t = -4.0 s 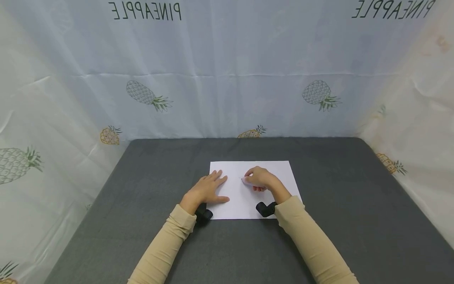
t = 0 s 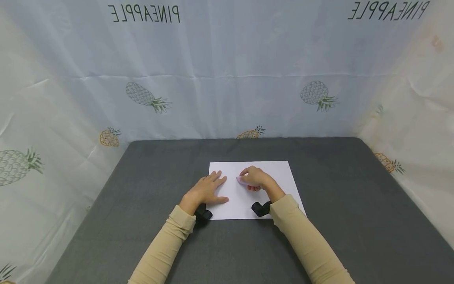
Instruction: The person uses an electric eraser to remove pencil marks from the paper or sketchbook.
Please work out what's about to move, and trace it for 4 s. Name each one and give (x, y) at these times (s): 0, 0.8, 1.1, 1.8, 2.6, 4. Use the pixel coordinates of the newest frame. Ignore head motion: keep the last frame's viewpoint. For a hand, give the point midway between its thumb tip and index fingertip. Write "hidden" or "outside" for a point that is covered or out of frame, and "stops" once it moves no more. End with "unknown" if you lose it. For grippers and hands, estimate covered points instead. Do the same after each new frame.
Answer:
light purple electric eraser: (245, 183) (255, 182) (253, 183) (250, 182) (251, 181) (303, 182)
right hand: (239, 180) (249, 180) (247, 180) (244, 179) (248, 177) (302, 180)

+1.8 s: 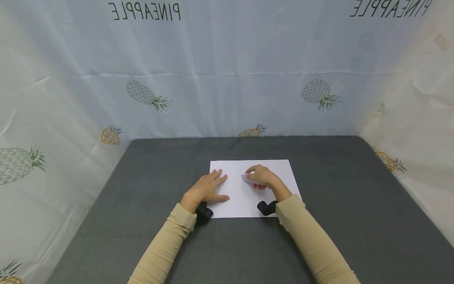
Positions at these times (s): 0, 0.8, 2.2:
light purple electric eraser: (250, 181) (252, 180) (303, 181)
right hand: (245, 178) (248, 176) (303, 179)

